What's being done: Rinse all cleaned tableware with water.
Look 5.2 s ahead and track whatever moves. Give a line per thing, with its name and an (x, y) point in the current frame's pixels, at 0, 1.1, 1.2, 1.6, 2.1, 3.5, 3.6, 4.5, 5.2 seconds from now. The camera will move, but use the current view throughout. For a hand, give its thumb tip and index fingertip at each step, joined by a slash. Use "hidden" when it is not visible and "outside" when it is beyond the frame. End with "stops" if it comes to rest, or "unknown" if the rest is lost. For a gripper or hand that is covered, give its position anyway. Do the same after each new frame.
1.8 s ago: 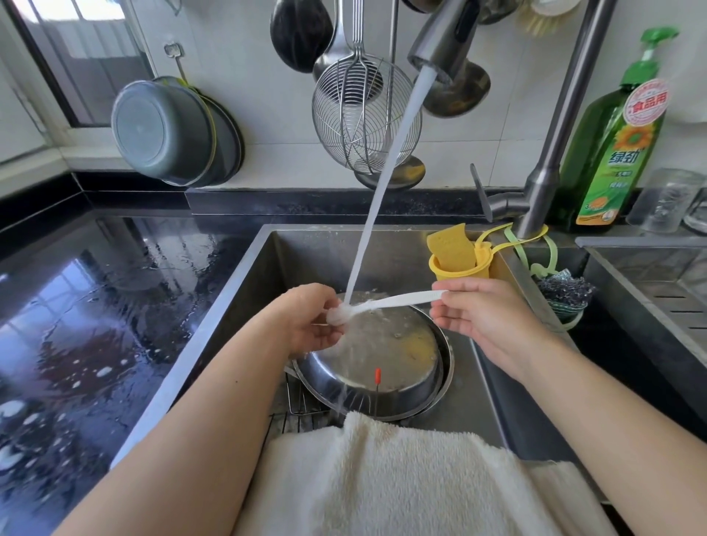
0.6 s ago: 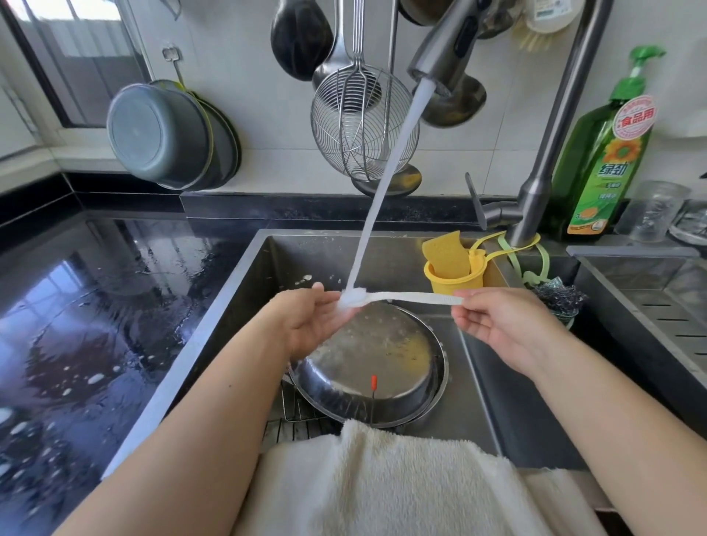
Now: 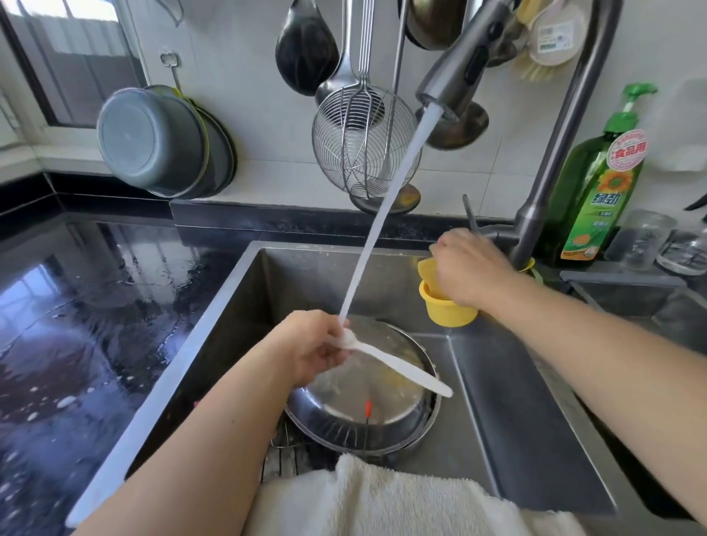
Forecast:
white toothbrush: (390, 361) (451, 229) (446, 234) (449, 269) stops
round stainless steel pan: (360, 382) (360, 379) (360, 378) (356, 379) (357, 379) (380, 361) (379, 361) (339, 330) (373, 339)
pull-out faucet spray head: (460, 69) (460, 69) (460, 69) (460, 69) (460, 69) (427, 152) (427, 164) (424, 229) (411, 216)
metal faucet lever: (471, 216) (481, 206) (481, 206) (481, 206) (484, 202) hidden hidden hidden (493, 214)
left hand: (335, 341)/(348, 332) (333, 347)/(337, 351) (332, 351)/(334, 349) (307, 350)/(305, 351) (300, 353)/(288, 355) (327, 332)/(343, 323) (325, 329)/(345, 317) (302, 287)/(317, 275) (335, 286)/(353, 266)
right hand: (448, 262)/(440, 259) (447, 233)/(444, 243) (444, 234)/(443, 242) (485, 265)/(476, 273) (476, 235)/(477, 245) (419, 113)/(427, 118) (415, 131)/(428, 136) (414, 205)/(429, 206) (409, 194)/(421, 181)

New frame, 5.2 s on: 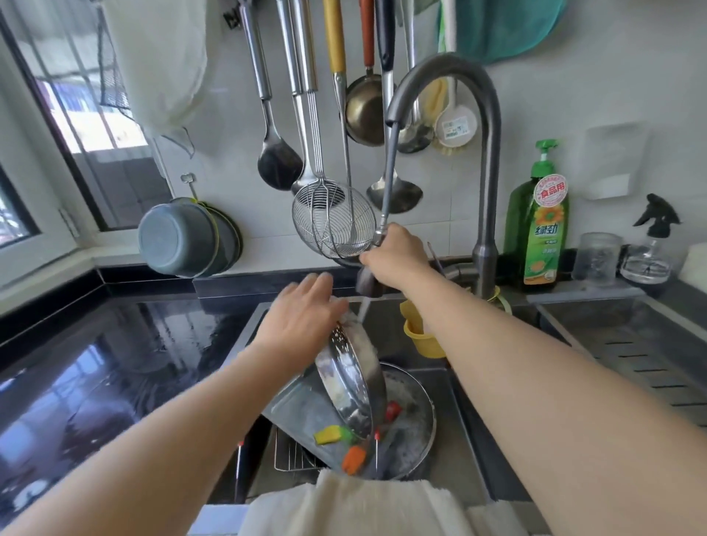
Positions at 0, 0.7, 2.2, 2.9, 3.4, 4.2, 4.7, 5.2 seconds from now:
round stainless steel pan: (351, 374) (330, 360) (331, 380) (348, 390) (339, 378) (289, 394) (314, 392) (340, 378)
pull-out faucet spray head: (372, 269) (404, 267) (414, 269) (362, 256) (367, 269) (422, 274) (417, 278) (380, 278)
left hand: (319, 333)/(330, 315) (268, 322)/(266, 329) (273, 342)/(288, 344) (285, 349)/(294, 351) (287, 352)/(294, 338) (284, 311)/(273, 320) (290, 352)/(286, 344) (317, 332)/(314, 343)
right hand: (367, 253)/(376, 241) (388, 259)/(402, 248) (384, 260)/(399, 247) (337, 247)/(352, 235) (345, 265)/(347, 251) (412, 264)/(419, 243) (408, 267)/(416, 245) (370, 263)/(382, 252)

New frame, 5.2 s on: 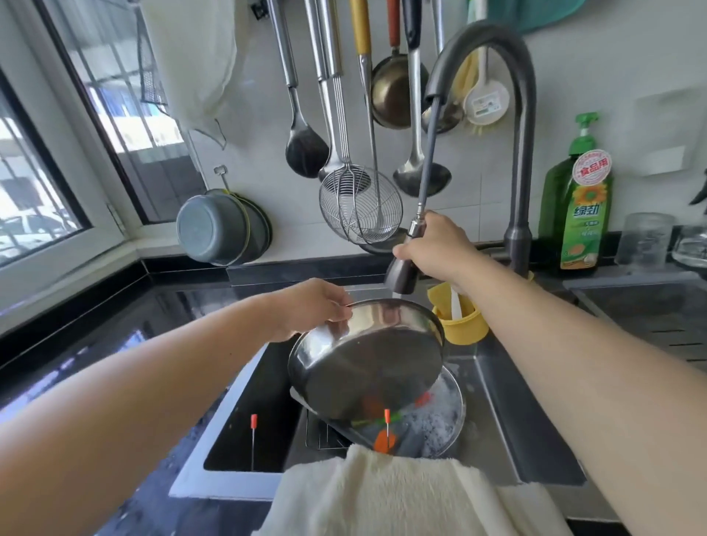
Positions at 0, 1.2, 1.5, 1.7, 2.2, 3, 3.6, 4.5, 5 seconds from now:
round stainless steel pan: (367, 360) (348, 343) (338, 327) (342, 337) (354, 336) (379, 355) (367, 355) (331, 308) (539, 322)
pull-out faucet spray head: (407, 263) (417, 264) (428, 264) (409, 260) (449, 255) (355, 253) (427, 253) (406, 161) (406, 161)
left hand: (345, 315)/(341, 325) (303, 299)/(316, 290) (293, 275)/(301, 275) (304, 284)/(310, 290) (357, 303)/(339, 299) (309, 357)/(313, 360) (340, 329)/(343, 309) (319, 248)/(307, 233) (465, 260)/(434, 278)
right hand: (396, 247)/(408, 235) (409, 251)/(419, 237) (415, 252)/(430, 236) (401, 246)/(415, 235) (438, 248)/(448, 229) (351, 237)/(362, 228) (427, 277)/(425, 261) (537, 248)/(530, 231) outside/(697, 236)

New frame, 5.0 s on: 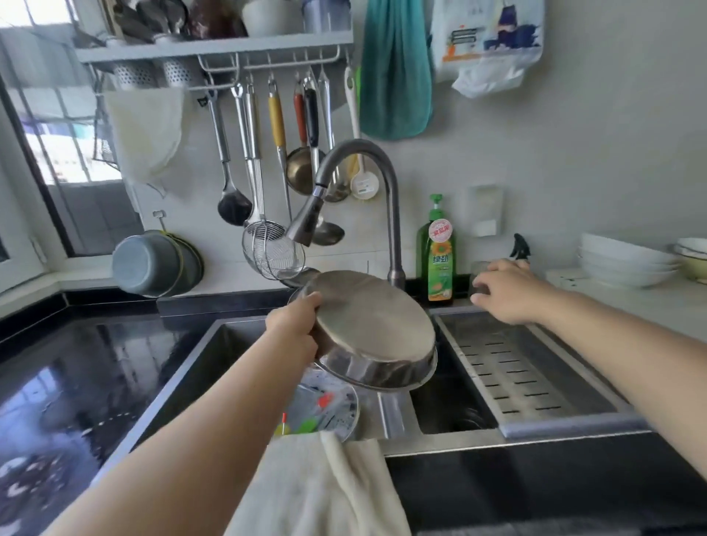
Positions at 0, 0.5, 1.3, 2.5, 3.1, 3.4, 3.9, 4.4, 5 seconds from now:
round stainless steel pan: (367, 329) (485, 352) (360, 324) stops
metal faucet lever: (365, 278) (365, 278) (365, 278) (365, 278) (365, 278) (365, 278) (355, 271) (331, 283) (331, 283)
bunch of cutlery with colorful handles: (309, 420) (309, 420) (309, 420) (289, 395) (302, 402) (265, 366) (254, 374) (245, 383) (248, 393)
left hand: (333, 292)/(319, 305) (449, 333)/(444, 335) (289, 406)/(277, 409) (301, 390)/(301, 387) (325, 401)/(318, 406) (284, 369)/(293, 359) (275, 361)/(279, 362) (262, 376)/(275, 370) (267, 398)/(275, 390)
right hand: (471, 290)/(473, 279) (500, 308)/(503, 315) (340, 356)/(333, 365) (347, 364)/(343, 367) (346, 365)/(344, 367) (344, 364)/(345, 366) (352, 287)/(361, 265) (346, 284)/(349, 259) (300, 235)/(302, 230)

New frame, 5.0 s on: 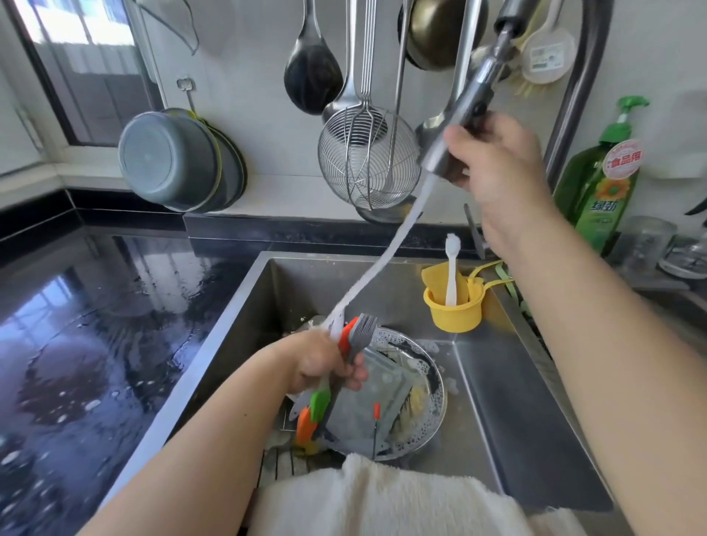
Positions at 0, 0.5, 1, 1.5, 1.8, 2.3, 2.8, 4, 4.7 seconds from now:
round stainless steel pan: (631, 329) (631, 329) (631, 329) (631, 329) (631, 329) (631, 329) (631, 329) (631, 329) outside
pull-out faucet spray head: (462, 124) (435, 214) (438, 217) (432, 215) (434, 214) (431, 214) (427, 214) (465, 106) (465, 106)
bunch of cutlery with colorful handles: (331, 378) (327, 429) (334, 376) (360, 357) (367, 361) (354, 368) (370, 348) (340, 335) (536, 297)
left hand: (343, 375)/(358, 369) (347, 452)/(350, 433) (363, 375)/(364, 371) (404, 345)/(394, 327) (392, 347)/(390, 355) (392, 345)/(398, 326) (389, 342)/(381, 348) (349, 311)/(353, 303) (514, 250)/(533, 247)
right hand: (448, 131)/(448, 122) (423, 222)/(428, 207) (424, 225)/(430, 209) (417, 220)/(422, 202) (419, 220)/(424, 204) (417, 221)/(419, 204) (416, 218)/(418, 203) (501, 259)/(500, 234) (673, 341)/(702, 303)

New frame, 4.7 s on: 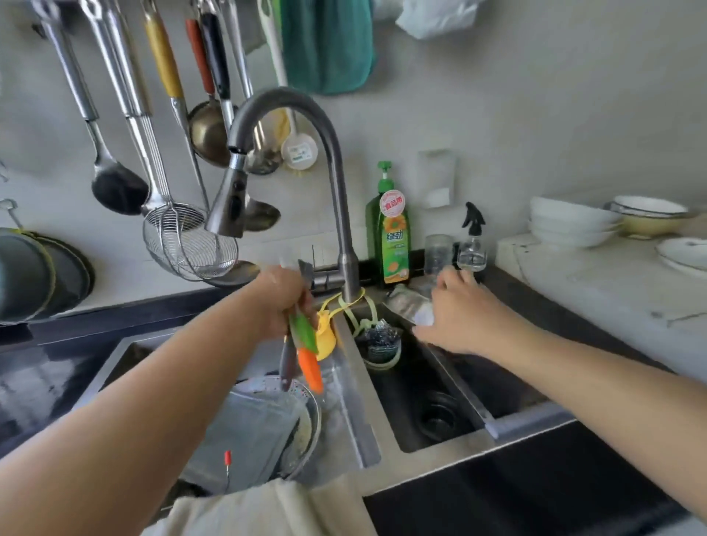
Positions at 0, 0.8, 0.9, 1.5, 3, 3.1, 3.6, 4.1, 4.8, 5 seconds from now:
round stainless steel pan: (436, 315) (471, 321) (440, 337) (261, 332) stops
pull-out faucet spray head: (229, 201) (229, 201) (229, 201) (229, 201) (229, 201) (229, 201) (220, 204) (211, 293) (221, 293) (237, 293)
metal faucet lever: (314, 263) (314, 263) (314, 263) (314, 263) (304, 263) (301, 267) (287, 279) stops
bunch of cutlery with colorful handles: (299, 326) (493, 391) hidden hidden hidden hidden hidden hidden hidden hidden
rectangular gray metal tray: (241, 440) (241, 440) (241, 440) (242, 442) (247, 406) (256, 408) (265, 407) (268, 402) (267, 415) (264, 416)
left hand: (300, 292)/(304, 288) (347, 332)/(357, 330) (303, 352)/(309, 353) (167, 431)/(169, 429) (158, 386)/(164, 381) (165, 388)/(173, 382) (182, 397)/(195, 383) (170, 391)/(194, 378) stops
right hand: (411, 328)/(432, 296) (416, 337)/(444, 298) (406, 364)/(428, 313) (281, 387)/(290, 383) (312, 287)/(316, 296) (314, 293)/(318, 298) (206, 169)/(205, 172) (180, 271)/(197, 273) (204, 278)/(222, 269) (220, 280)/(238, 272)

